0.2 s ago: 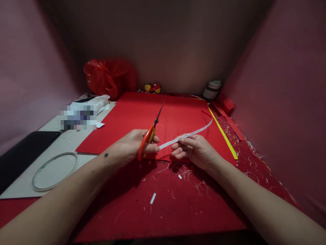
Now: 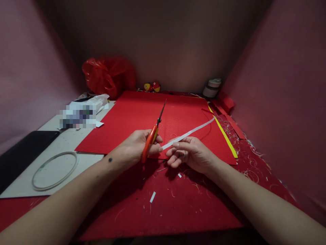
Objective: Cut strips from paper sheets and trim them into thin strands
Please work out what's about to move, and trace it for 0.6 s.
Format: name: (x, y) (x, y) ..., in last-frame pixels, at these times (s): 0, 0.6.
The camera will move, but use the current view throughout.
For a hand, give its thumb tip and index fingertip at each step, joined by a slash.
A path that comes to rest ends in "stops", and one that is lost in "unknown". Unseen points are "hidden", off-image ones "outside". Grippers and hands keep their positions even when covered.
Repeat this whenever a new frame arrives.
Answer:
white paper strip: (190, 133) (196, 131)

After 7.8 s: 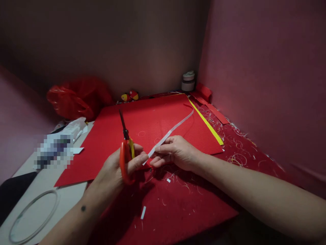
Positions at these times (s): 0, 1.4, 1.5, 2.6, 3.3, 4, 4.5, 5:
orange and yellow scissors: (126, 143) hidden hidden (124, 143) (124, 143) (119, 143) stops
white paper strip: (169, 133) (164, 135) (164, 135) (163, 136) (163, 136) (158, 135) (159, 139) (151, 142)
right hand: (154, 151)/(153, 152) (162, 137)/(164, 139) (162, 137)/(164, 139) (164, 135)/(164, 139) (164, 134)/(165, 138) (163, 140)/(161, 140) (166, 133)/(154, 132) (153, 142)/(146, 143)

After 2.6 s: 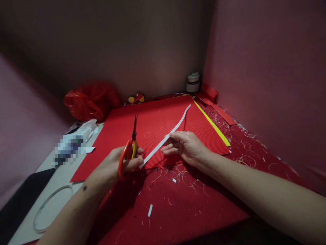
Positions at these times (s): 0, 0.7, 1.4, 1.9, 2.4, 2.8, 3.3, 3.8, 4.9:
orange and yellow scissors: (132, 143) (132, 143) (127, 143) (127, 144) (126, 142) (121, 142) (114, 140) (118, 140) (135, 161)
white paper strip: (169, 136) (168, 137) (164, 135) (165, 139) (157, 142) (153, 150) (152, 146) (154, 143) (174, 128)
left hand: (146, 158)/(142, 154) (147, 158)/(142, 154) (139, 157)/(137, 153) (134, 164)/(133, 161) (130, 164)/(131, 159) (130, 160)/(131, 154) (126, 151)/(127, 153) (133, 153)/(132, 146) (131, 174)/(129, 176)
right hand: (170, 135)/(169, 139) (170, 135)/(170, 138) (168, 140)/(166, 140) (172, 133)/(159, 133) (159, 142)/(152, 143) (156, 146)/(156, 152) (159, 143)/(158, 149) (149, 140)/(150, 145) (152, 149)/(153, 148)

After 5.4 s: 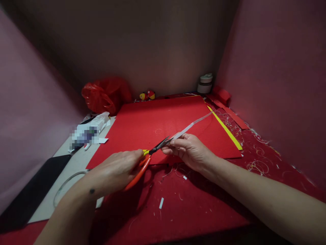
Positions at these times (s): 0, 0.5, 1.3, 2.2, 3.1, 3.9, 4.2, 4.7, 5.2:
orange and yellow scissors: (148, 155) (150, 156) (151, 156) (143, 139) (138, 133) (123, 129) (124, 129) (153, 141) (159, 137)
white paper strip: (189, 127) (190, 127) (190, 127) (191, 128) (181, 128) (194, 101) (264, 79) (164, 157) (169, 155)
left hand: (145, 167)/(141, 168) (148, 168)/(145, 167) (148, 164)/(144, 168) (148, 154)/(145, 151) (154, 146)/(150, 142) (143, 137)/(139, 133) (143, 137)/(141, 131) (168, 155)/(165, 148) (177, 151)/(167, 146)
right hand: (169, 144)/(170, 143) (169, 146)/(169, 144) (169, 145)/(169, 145) (170, 143)/(169, 144) (173, 139)/(172, 141) (185, 91)/(182, 93) unknown

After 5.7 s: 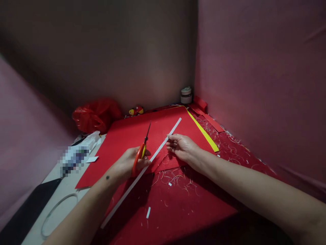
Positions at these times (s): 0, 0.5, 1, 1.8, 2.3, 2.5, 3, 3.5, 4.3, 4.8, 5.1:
orange and yellow scissors: (143, 147) (157, 151) (156, 154) (157, 154) (156, 155) stops
white paper strip: (148, 164) (160, 146) (154, 150) (154, 150) (153, 150) (153, 151) (154, 152) (149, 152) (147, 153) stops
left hand: (152, 162)/(149, 159) (155, 160)/(148, 165) (155, 163)/(149, 167) (156, 163)/(150, 166) (154, 164)/(149, 164) (154, 163)/(149, 165) (151, 163)/(148, 167) unknown

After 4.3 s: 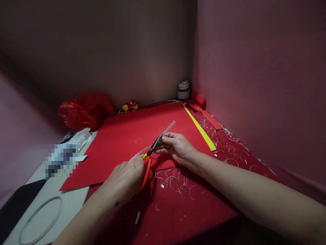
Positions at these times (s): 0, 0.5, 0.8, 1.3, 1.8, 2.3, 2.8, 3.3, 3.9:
white paper strip: (138, 154) (137, 155) (136, 156) (130, 156) (128, 159) (126, 160) (124, 161) (121, 162) (121, 162)

